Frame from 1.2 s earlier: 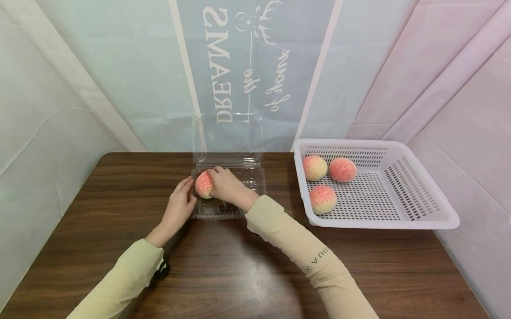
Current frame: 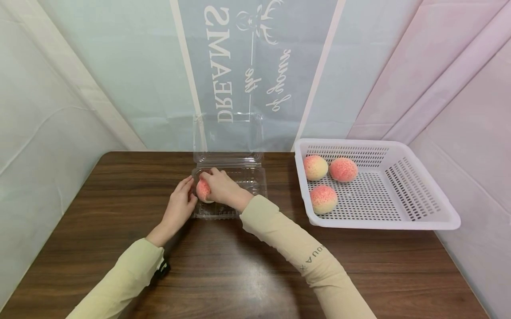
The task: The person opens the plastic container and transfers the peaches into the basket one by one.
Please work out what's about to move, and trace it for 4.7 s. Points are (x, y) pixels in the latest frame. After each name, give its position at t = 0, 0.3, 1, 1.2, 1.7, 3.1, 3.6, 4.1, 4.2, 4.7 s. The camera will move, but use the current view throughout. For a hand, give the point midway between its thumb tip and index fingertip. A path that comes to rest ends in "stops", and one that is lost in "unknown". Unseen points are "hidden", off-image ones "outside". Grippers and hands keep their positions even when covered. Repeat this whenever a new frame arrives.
pink and yellow peach: (208, 190) (209, 192) (216, 195) (218, 195) (221, 193) (221, 190) (222, 188) (226, 183) (227, 182) (233, 180)
right hand: (204, 189) (204, 191) (211, 198) (213, 198) (217, 196) (217, 193) (218, 192) (224, 190) (225, 188) (231, 182)

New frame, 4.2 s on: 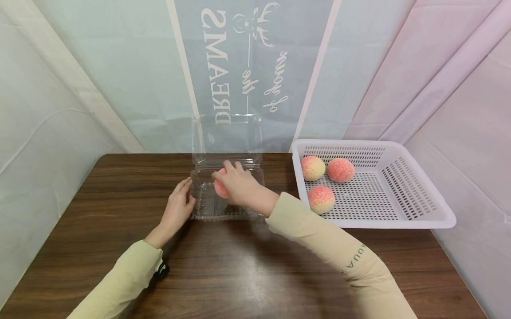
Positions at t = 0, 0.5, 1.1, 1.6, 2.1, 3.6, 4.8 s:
pink and yellow peach: (225, 183) (231, 181) (237, 176) (241, 171) (245, 169) (274, 163) (301, 162)
right hand: (223, 189) (229, 183) (236, 179) (239, 177) (244, 175) (273, 168) (304, 166)

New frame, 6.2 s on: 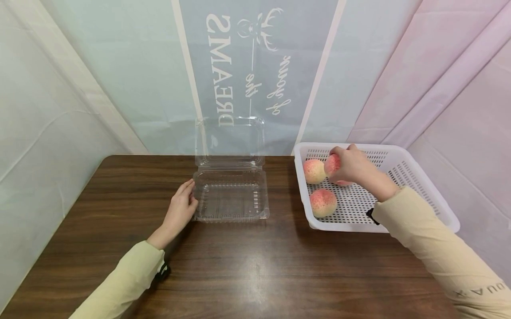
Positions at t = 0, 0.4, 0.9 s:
pink and yellow peach: (336, 166) (343, 168) (354, 175)
right hand: (337, 167) (343, 167) (350, 176)

